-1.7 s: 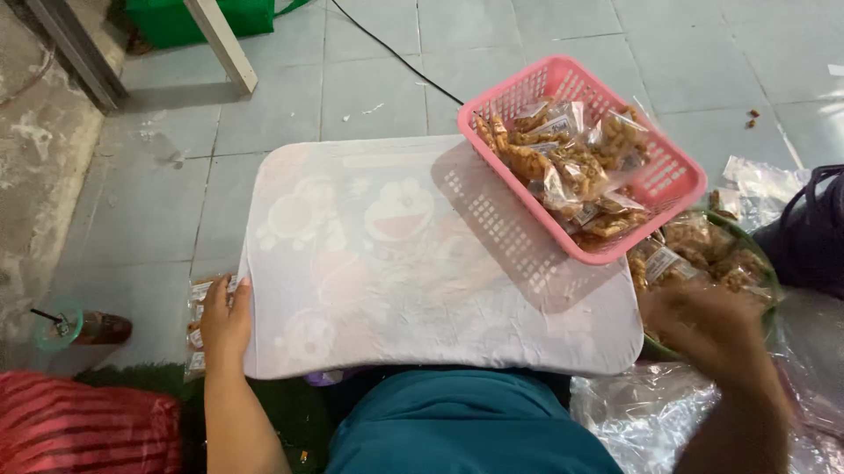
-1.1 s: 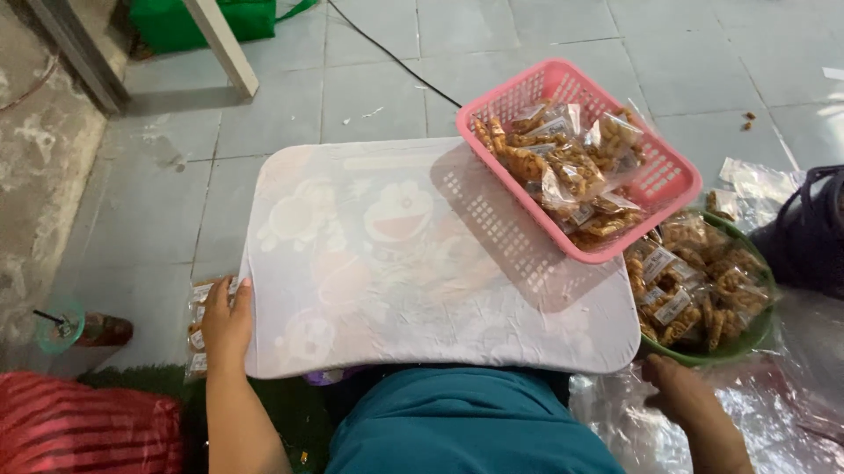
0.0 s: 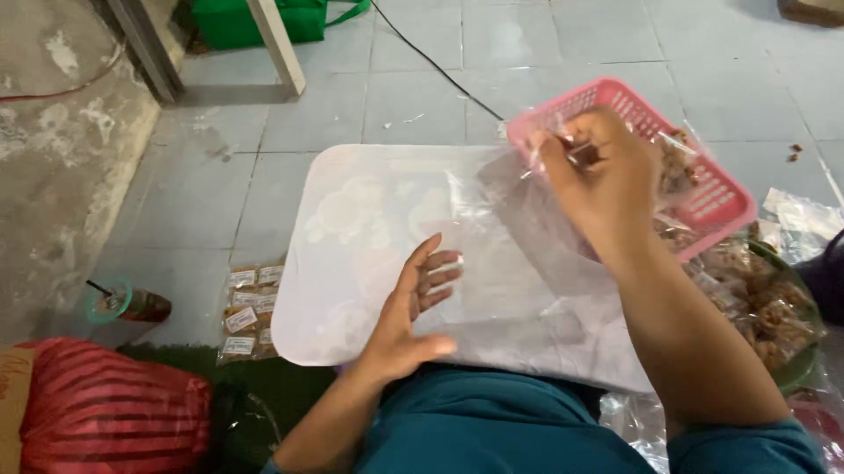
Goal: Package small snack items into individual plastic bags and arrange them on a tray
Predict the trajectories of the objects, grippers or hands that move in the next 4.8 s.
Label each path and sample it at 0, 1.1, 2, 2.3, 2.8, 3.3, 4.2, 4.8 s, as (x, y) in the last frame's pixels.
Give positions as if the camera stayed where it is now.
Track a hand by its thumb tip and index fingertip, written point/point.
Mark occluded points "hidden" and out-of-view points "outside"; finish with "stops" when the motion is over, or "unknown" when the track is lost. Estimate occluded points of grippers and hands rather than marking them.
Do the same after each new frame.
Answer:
large clear plastic bag: (527, 237) (402, 216) (422, 233) (413, 233) (430, 254) (436, 244) (425, 237) (391, 138)
left hand: (458, 360)/(437, 240) (347, 267)/(356, 261) (321, 242)/(322, 251) (314, 249)/(308, 251) (430, 210)/(415, 179) (422, 203)/(408, 175) (350, 162)/(358, 157) (220, 67)/(207, 55)
right hand: (541, 142)/(563, 143) (439, 98)/(441, 108) (429, 330)/(425, 275) (467, 330)/(463, 274) (439, 255)/(449, 216) (506, 236)/(517, 210) (499, 208)/(505, 196) (534, 111)/(539, 120)

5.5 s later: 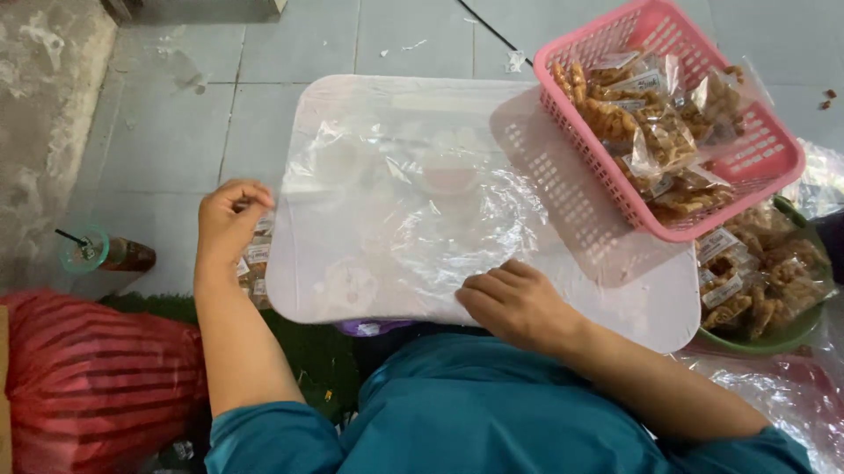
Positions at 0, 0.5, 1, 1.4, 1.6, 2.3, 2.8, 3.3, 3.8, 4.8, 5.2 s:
large clear plastic bag: (415, 211) (417, 192) (433, 182) (439, 184) (438, 183) (417, 182) stops
labeled snack packet: (663, 142) (663, 142) (663, 142) (663, 142) (663, 142) (708, 107) (558, 175) (493, 181) (506, 194) (497, 202) (498, 220)
left hand: (267, 204)/(270, 207) (480, 227)/(463, 179) (473, 218)/(481, 191) (500, 250)/(494, 197) (501, 251)/(494, 198) (498, 248)/(489, 194) (513, 219)/(493, 153) (487, 192)/(471, 187) (504, 214)/(486, 180) (510, 218)/(506, 201) (504, 207)/(502, 214)
right hand: (462, 293)/(463, 298) (463, 294)/(472, 267) (507, 260)/(511, 225) (529, 255)/(527, 223) (606, 206)/(607, 208) (707, 138)/(708, 132) (587, 177)/(584, 176) (515, 189)/(519, 165) (528, 188)/(550, 158) (504, 198)/(562, 135) (509, 200)/(510, 166)

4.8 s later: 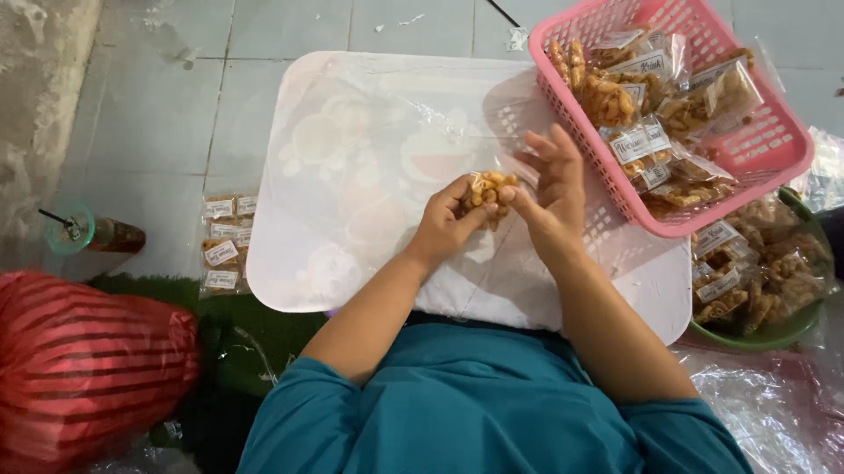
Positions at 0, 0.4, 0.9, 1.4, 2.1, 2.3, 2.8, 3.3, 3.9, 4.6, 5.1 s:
labeled snack packet: (489, 195) (490, 213) (491, 221) (479, 222) (461, 222) (459, 218) (530, 187) (515, 196) (519, 263) (562, 238) (501, 212)
left hand: (502, 211)/(499, 194) (497, 200)/(495, 207) (501, 203)/(498, 219) (485, 195)/(496, 201) (449, 185)/(471, 188) (466, 185)/(480, 193) (488, 188)/(494, 192) (513, 209)/(503, 196) (508, 268)/(517, 217) (479, 208)/(486, 180) (494, 212)/(507, 181)
right hand: (497, 190)/(558, 126) (502, 192)/(504, 157) (499, 190)/(504, 158) (483, 212)/(475, 197) (454, 249)/(452, 199) (467, 232)/(458, 199) (558, 186)/(552, 171) (551, 191)/(535, 192) (537, 266)/(538, 227) (576, 242)/(584, 229) (516, 223)/(519, 210)

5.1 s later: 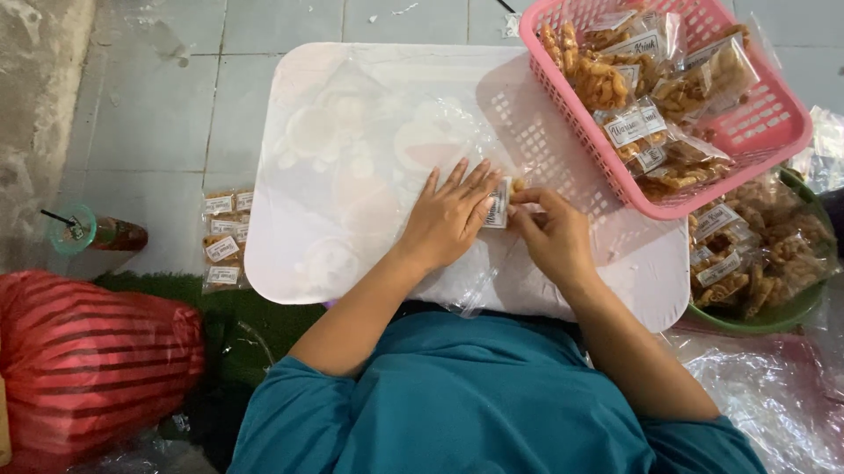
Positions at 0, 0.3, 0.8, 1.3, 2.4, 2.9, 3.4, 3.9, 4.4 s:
large clear plastic bag: (402, 165) (399, 165) (397, 173) (398, 173) (399, 175) (404, 178) (404, 179) stops
labeled snack packet: (497, 203) (492, 205) (450, 168) (434, 161) (352, 100) (355, 96) (358, 91) (344, 93) (349, 99)
labeled snack packet: (599, 87) (599, 87) (599, 87) (599, 87) (599, 87) (599, 87) (599, 87) (599, 87) (625, 105)
left hand: (489, 203)/(502, 172) (487, 205)/(498, 174) (497, 209)/(507, 170) (508, 310)/(506, 270) (521, 316)/(506, 307) (389, 110)/(373, 71) (395, 136)/(384, 102) (407, 142)/(383, 94) (477, 165)/(458, 108)
right hand: (512, 213)/(515, 201) (518, 223)/(507, 210) (480, 223)/(471, 201) (464, 217)/(446, 175) (359, 163)/(362, 113) (369, 156)/(362, 114) (406, 191)/(395, 147) (606, 184)/(609, 171) (672, 92)/(683, 91)

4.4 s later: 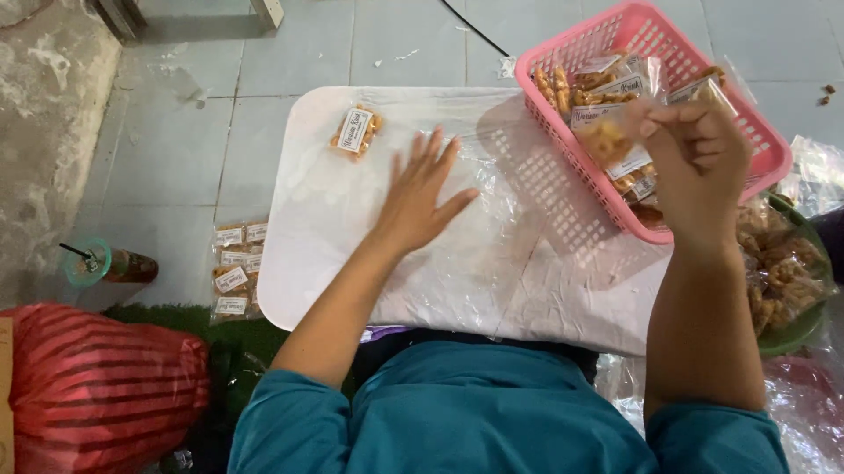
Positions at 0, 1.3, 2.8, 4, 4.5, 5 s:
labeled snack packet: (609, 136) (503, 223) (490, 254) (504, 265) (488, 267) (472, 268)
left hand: (474, 192)/(455, 141) (524, 259)/(520, 233) (513, 288)/(506, 271) (526, 274)/(521, 270) (487, 250)/(487, 257) (462, 229)/(466, 239)
right hand: (649, 124)/(659, 123) (513, 204)/(505, 172) (488, 243)/(475, 211) (509, 220)/(485, 208) (484, 265)/(473, 242) (464, 321)/(464, 251)

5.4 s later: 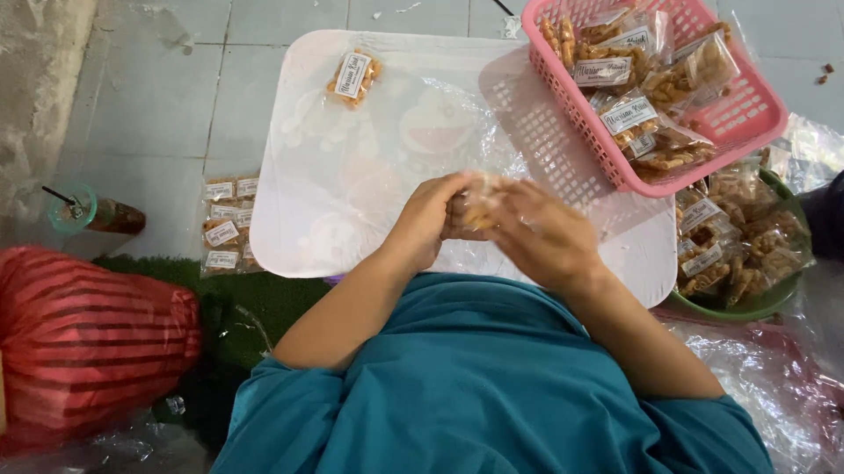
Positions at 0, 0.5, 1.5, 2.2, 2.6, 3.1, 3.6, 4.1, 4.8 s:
labeled snack packet: (476, 208) (523, 178) (519, 183) (558, 206) (548, 203) (495, 194) (488, 189) (401, 161) (337, 133)
left hand: (474, 171)/(480, 188) (514, 198)/(504, 173) (516, 187)/(505, 173) (491, 213)/(485, 174) (483, 207)/(487, 176) (480, 196)/(489, 166) (478, 193)/(486, 164) (483, 188)/(491, 155) (402, 135)/(397, 115)
right hand: (499, 239)/(495, 219) (556, 164)/(558, 146) (544, 188)/(568, 167) (573, 207)/(588, 200) (563, 201)/(579, 197) (498, 194)/(508, 187) (513, 226)/(496, 206) (456, 212)/(437, 187) (382, 176)/(369, 149)

